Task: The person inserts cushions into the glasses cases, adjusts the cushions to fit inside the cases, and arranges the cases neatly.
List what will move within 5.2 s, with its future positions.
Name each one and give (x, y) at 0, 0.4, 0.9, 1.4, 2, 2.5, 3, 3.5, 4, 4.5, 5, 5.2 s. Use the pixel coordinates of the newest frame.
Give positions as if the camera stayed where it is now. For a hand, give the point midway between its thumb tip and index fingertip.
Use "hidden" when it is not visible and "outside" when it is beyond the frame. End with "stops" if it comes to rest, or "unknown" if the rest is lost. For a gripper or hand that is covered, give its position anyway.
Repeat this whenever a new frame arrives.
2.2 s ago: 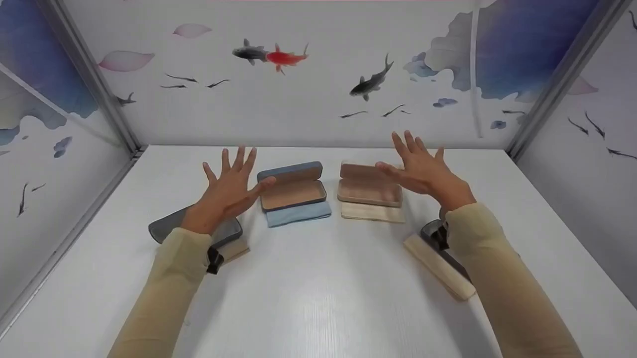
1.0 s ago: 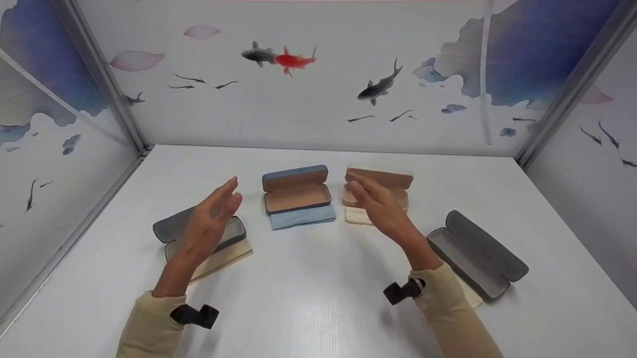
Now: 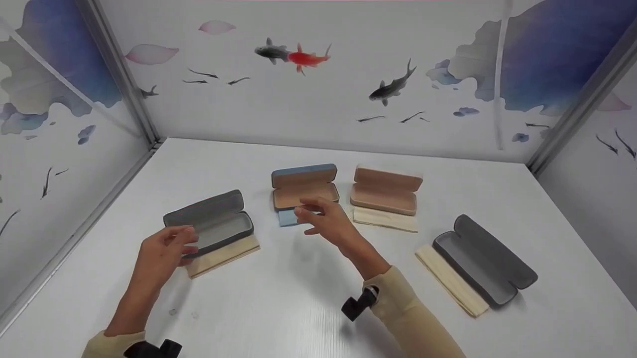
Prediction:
folded beige cloth: (223, 257) (223, 257) (223, 257) (227, 253) (226, 257) (220, 254) (213, 243) (213, 233) stops
left hand: (199, 230) (183, 251) (187, 263) (196, 269) (201, 272) (197, 266) (193, 253) stops
right hand: (303, 206) (283, 218) (266, 232) (261, 236) (259, 242) (256, 238) (249, 221) (247, 210) stops

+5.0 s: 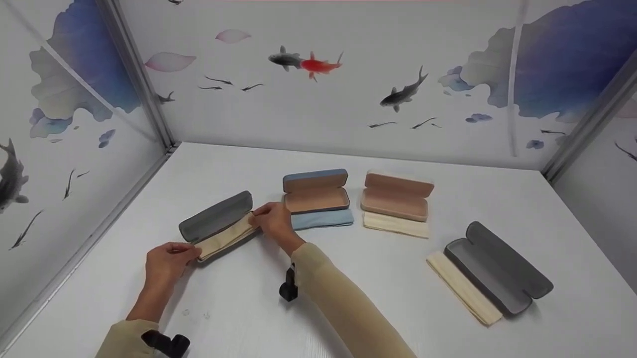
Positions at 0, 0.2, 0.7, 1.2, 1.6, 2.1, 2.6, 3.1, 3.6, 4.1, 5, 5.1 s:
left hand: (205, 250) (205, 251) (176, 239) (182, 231) (193, 227) (194, 229) (195, 231) (195, 233) (197, 235) (203, 238) stops
right hand: (258, 218) (257, 218) (259, 202) (247, 193) (247, 197) (252, 199) (252, 202) (251, 206) (252, 209) (256, 214) stops

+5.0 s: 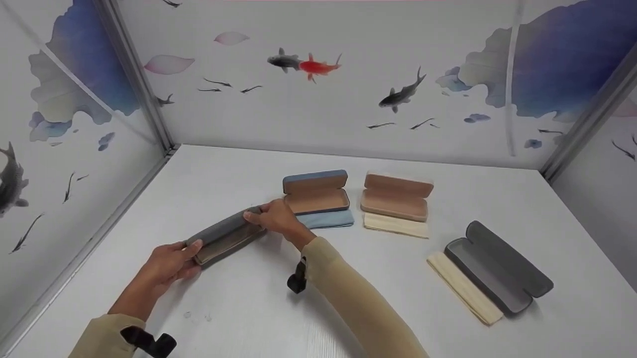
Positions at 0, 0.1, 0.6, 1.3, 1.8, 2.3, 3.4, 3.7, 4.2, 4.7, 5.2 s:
left hand: (204, 243) (203, 244) (204, 244) (206, 248) (206, 250) (204, 251) (197, 219) (216, 200) (252, 177) (284, 174) (289, 184)
right hand: (257, 220) (257, 221) (260, 223) (255, 221) (258, 219) (259, 222) (272, 208) (288, 197) (320, 185) (348, 183) (356, 191)

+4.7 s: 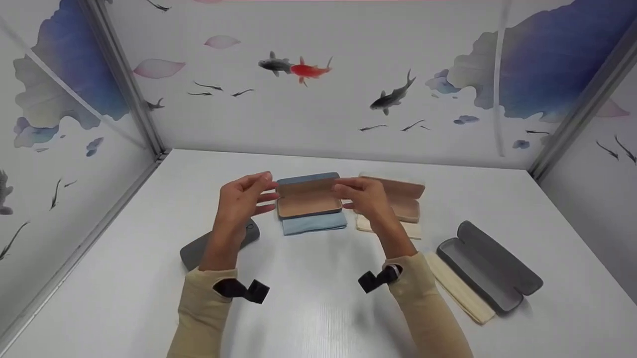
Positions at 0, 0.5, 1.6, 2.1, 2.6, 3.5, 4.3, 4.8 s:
folded light blue cloth: (315, 223) (315, 223) (315, 222) (315, 223) (314, 221) (311, 215) (309, 202) (309, 200)
left hand: (276, 177) (281, 187) (294, 224) (292, 225) (292, 223) (290, 213) (286, 203) (287, 200)
right hand: (340, 186) (349, 193) (347, 215) (345, 218) (346, 217) (345, 209) (342, 196) (341, 195)

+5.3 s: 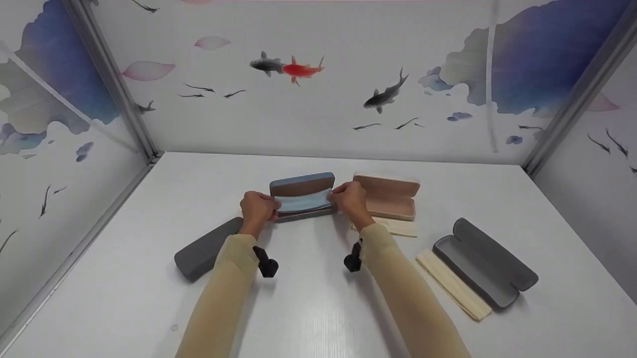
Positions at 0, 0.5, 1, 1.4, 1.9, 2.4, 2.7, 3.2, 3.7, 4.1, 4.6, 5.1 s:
left hand: (282, 204) (283, 206) (282, 207) (271, 198) (270, 183) (280, 187) (278, 187) (278, 190) (281, 194) stops
right hand: (335, 197) (336, 199) (336, 199) (340, 188) (339, 174) (336, 176) (336, 177) (330, 181) (332, 184) (333, 185) stops

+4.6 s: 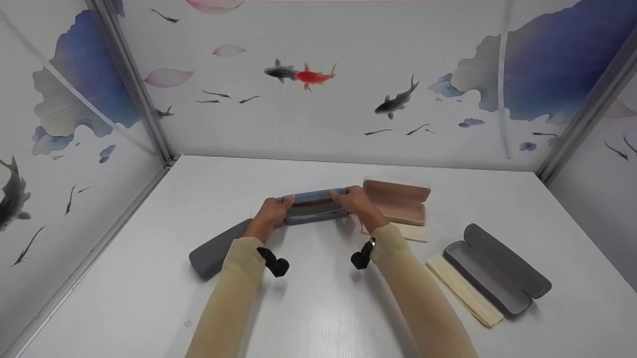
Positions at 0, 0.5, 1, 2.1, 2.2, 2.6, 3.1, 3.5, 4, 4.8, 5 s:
left hand: (293, 199) (294, 201) (299, 207) (295, 208) (295, 209) (295, 209) (294, 209) (293, 200) (304, 189) (345, 193) (356, 195)
right hand: (344, 191) (344, 194) (343, 195) (344, 197) (344, 198) (344, 199) (344, 199) (347, 199) (360, 194) (414, 202) (422, 204)

